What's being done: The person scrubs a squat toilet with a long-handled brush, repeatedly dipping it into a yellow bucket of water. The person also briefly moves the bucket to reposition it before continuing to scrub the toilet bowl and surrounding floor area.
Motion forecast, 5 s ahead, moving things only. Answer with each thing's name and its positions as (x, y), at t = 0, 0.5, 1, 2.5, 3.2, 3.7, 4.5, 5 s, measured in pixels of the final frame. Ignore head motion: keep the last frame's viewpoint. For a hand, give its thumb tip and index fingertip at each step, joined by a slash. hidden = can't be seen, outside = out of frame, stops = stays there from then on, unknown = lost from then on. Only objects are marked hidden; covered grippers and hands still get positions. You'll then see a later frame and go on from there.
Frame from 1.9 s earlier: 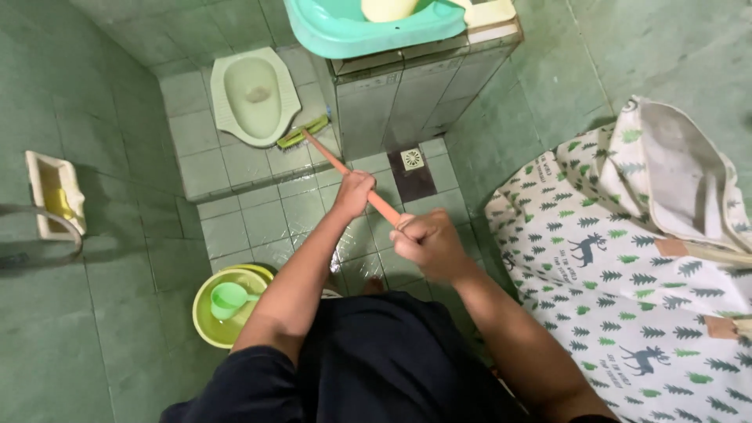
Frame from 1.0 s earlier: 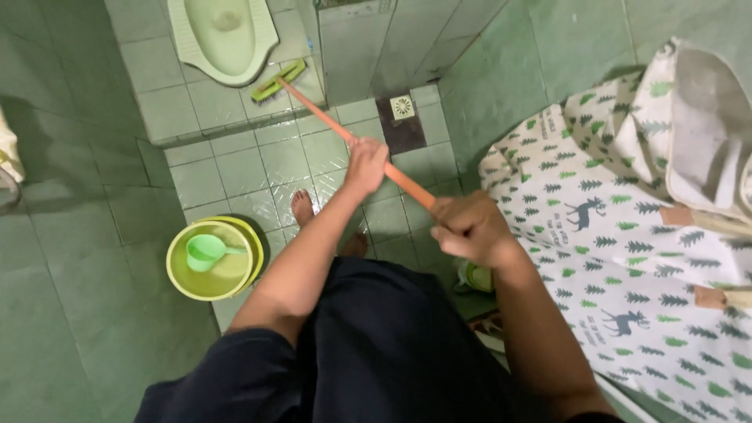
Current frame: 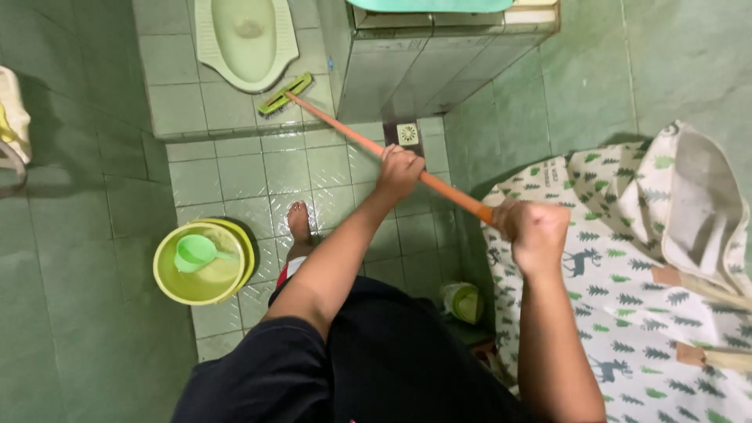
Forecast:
long orange-handled scrub brush with green head: (369, 145) (364, 134) (359, 137) outside outside outside outside (290, 50)
left hand: (419, 166)/(415, 170) (421, 159)/(415, 170) (411, 179)/(396, 194) (311, 50)/(294, 53) (312, 45)/(294, 44) (297, 29)/(279, 27) (315, 70)/(301, 81) (340, 118)/(328, 123)
right hand: (501, 202)/(511, 243) (498, 196)/(495, 236) (491, 253)/(501, 291) (279, 0)/(288, 46) outside/(282, 34) (272, 14)/(273, 49) (293, 66)/(292, 110) (343, 139)/(352, 182)

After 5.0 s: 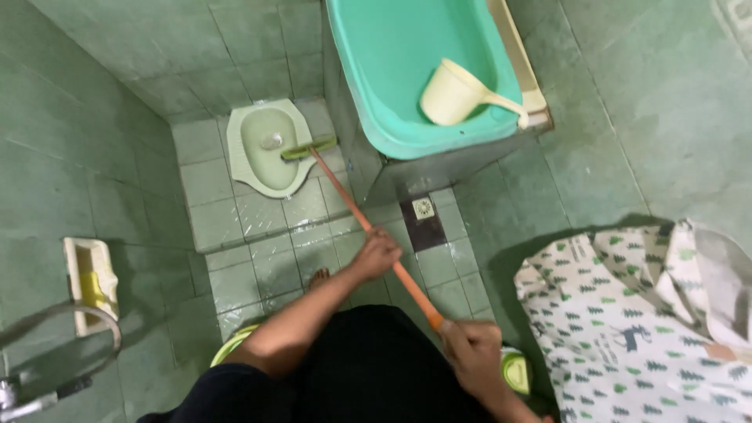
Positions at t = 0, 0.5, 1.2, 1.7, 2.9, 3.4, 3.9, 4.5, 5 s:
long orange-handled scrub brush with green head: (362, 220) (374, 248) (375, 262) (378, 272) (356, 268) (312, 229) (268, 186) (256, 169) (249, 164)
left hand: (395, 249)/(386, 255) (405, 269)/(396, 279) (410, 269)/(401, 274) (408, 279)/(404, 279) (391, 277)/(391, 290) (362, 248)/(354, 260) (325, 212)/(318, 226) (313, 203)/(304, 211) (309, 200)/(300, 209)
right hand: (441, 316)/(456, 353) (474, 339)/(488, 374) (478, 348)/(487, 391) (495, 354)/(509, 396) (472, 345)/(492, 378) (421, 298)/(443, 333) (355, 245)/(374, 282) (330, 232)/(346, 263) (322, 221)/(336, 255)

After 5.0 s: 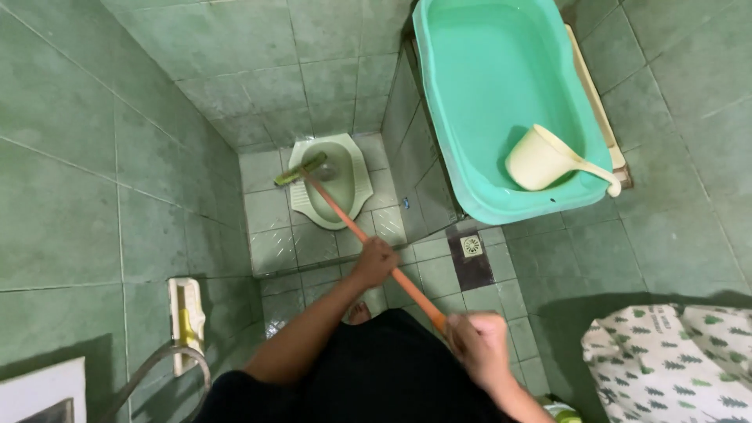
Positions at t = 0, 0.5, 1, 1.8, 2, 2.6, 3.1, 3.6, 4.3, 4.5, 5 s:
long orange-handled scrub brush with green head: (358, 233) (355, 236) (351, 249) (339, 236) (344, 259) (332, 225) (352, 214) (394, 174) (393, 158) (396, 157) (411, 179)
left hand: (396, 259)/(388, 267) (394, 261)/(386, 271) (396, 274)/(386, 283) (383, 251)/(373, 263) (394, 271)/(384, 283) (386, 237)/(378, 253) (394, 208)/(394, 226) (415, 169)/(423, 184) (415, 148)/(417, 164) (417, 146)/(419, 164) (440, 166)/(442, 183)
right hand: (454, 314)/(469, 352) (451, 313)/(462, 354) (457, 327)/(474, 369) (437, 293)/(453, 332) (459, 316)/(476, 355) (456, 251)/(475, 287) (486, 215)/(505, 238) (537, 139)/(557, 153) (504, 100)/(538, 114) (504, 103)/(537, 122) (510, 141)/(539, 159)

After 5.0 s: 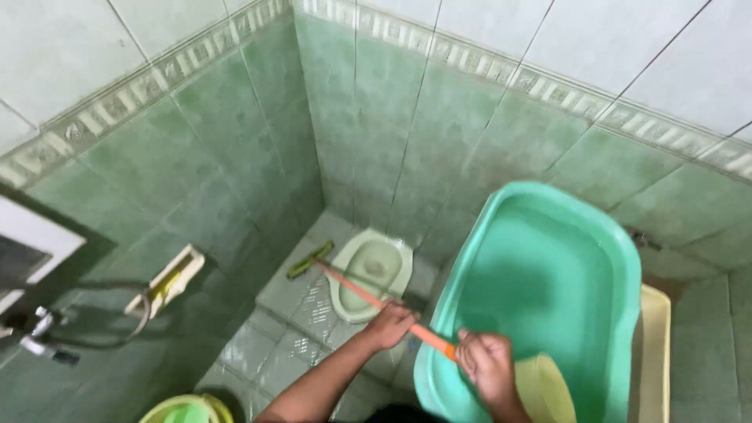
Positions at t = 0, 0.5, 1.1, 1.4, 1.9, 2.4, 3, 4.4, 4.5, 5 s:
long orange-handled scrub brush with green head: (371, 300) (341, 318) (353, 312) (353, 303) (363, 316) (368, 310) (368, 307) (376, 272) (376, 268) (382, 255)
left hand: (415, 315)/(407, 331) (414, 351)/(411, 361) (431, 330)/(420, 349) (404, 303)/(401, 314) (396, 308)/(395, 322) (402, 296)/(405, 312) (409, 299)/(408, 312) (421, 267)/(418, 272) (417, 260)/(415, 268) (432, 240)/(432, 249)
right hand: (459, 331)/(473, 368) (438, 355)/(452, 393) (441, 338)/(459, 371) (431, 343)/(451, 371) (421, 390)/(452, 394) (437, 367)/(475, 371) (439, 375)/(476, 381) (447, 320)/(478, 328) (439, 310)/(472, 319) (470, 272)/(504, 279)

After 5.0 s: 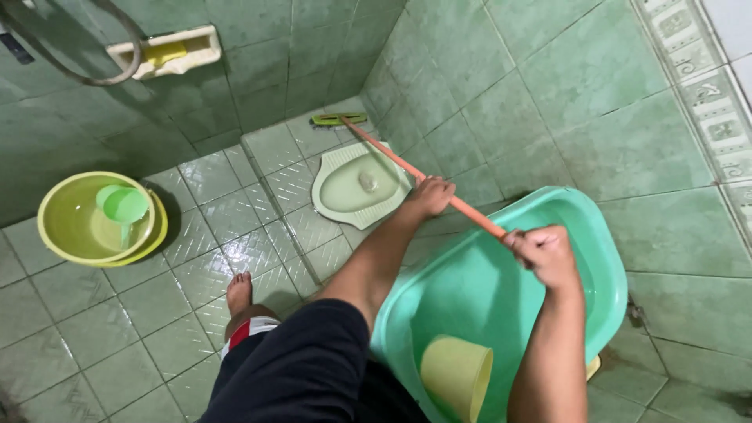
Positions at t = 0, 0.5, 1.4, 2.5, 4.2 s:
long orange-handled scrub brush with green head: (409, 168) (402, 169) (293, 149) (95, 273) (89, 207)
left hand: (458, 186)/(449, 195) (442, 185)/(431, 195) (324, 195)/(323, 195) (123, 335)/(112, 345) (67, 282)/(38, 279)
right hand: (502, 240)/(533, 267) (476, 245)/(497, 273) (261, 211)/(267, 252) outside unknown

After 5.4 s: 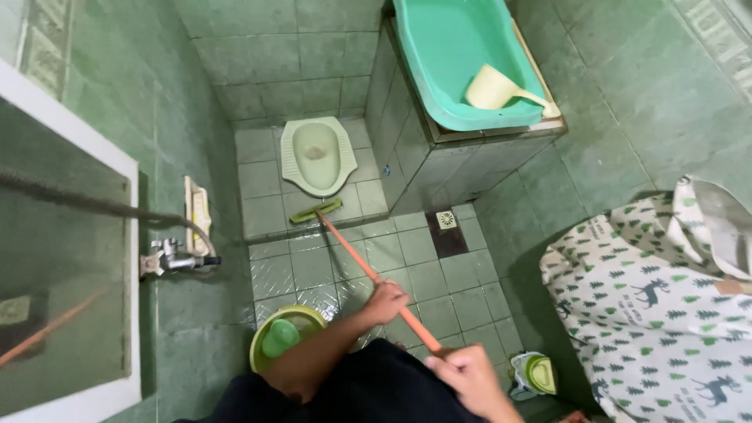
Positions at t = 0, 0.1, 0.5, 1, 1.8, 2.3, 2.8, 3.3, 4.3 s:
long orange-handled scrub brush with green head: (367, 269) (364, 266) (382, 265) (381, 246) (357, 218) (374, 216) (397, 196) (414, 177) (396, 147)
left hand: (409, 295)/(402, 312) (406, 291)/(400, 309) (419, 295)/(408, 309) (417, 277)/(413, 292) (393, 248)/(382, 257) (407, 247)/(396, 252) (421, 235)/(410, 240) (434, 211)/(425, 219) (420, 185)/(408, 185)
right hand: (429, 361)/(468, 380) (420, 359)/(459, 378) (437, 356)/(474, 380) (450, 344)/(486, 368) (398, 301)/(431, 318) (421, 293)/(444, 321) (432, 278)/(463, 291) (453, 242)/(483, 256) (433, 208)/(461, 222)

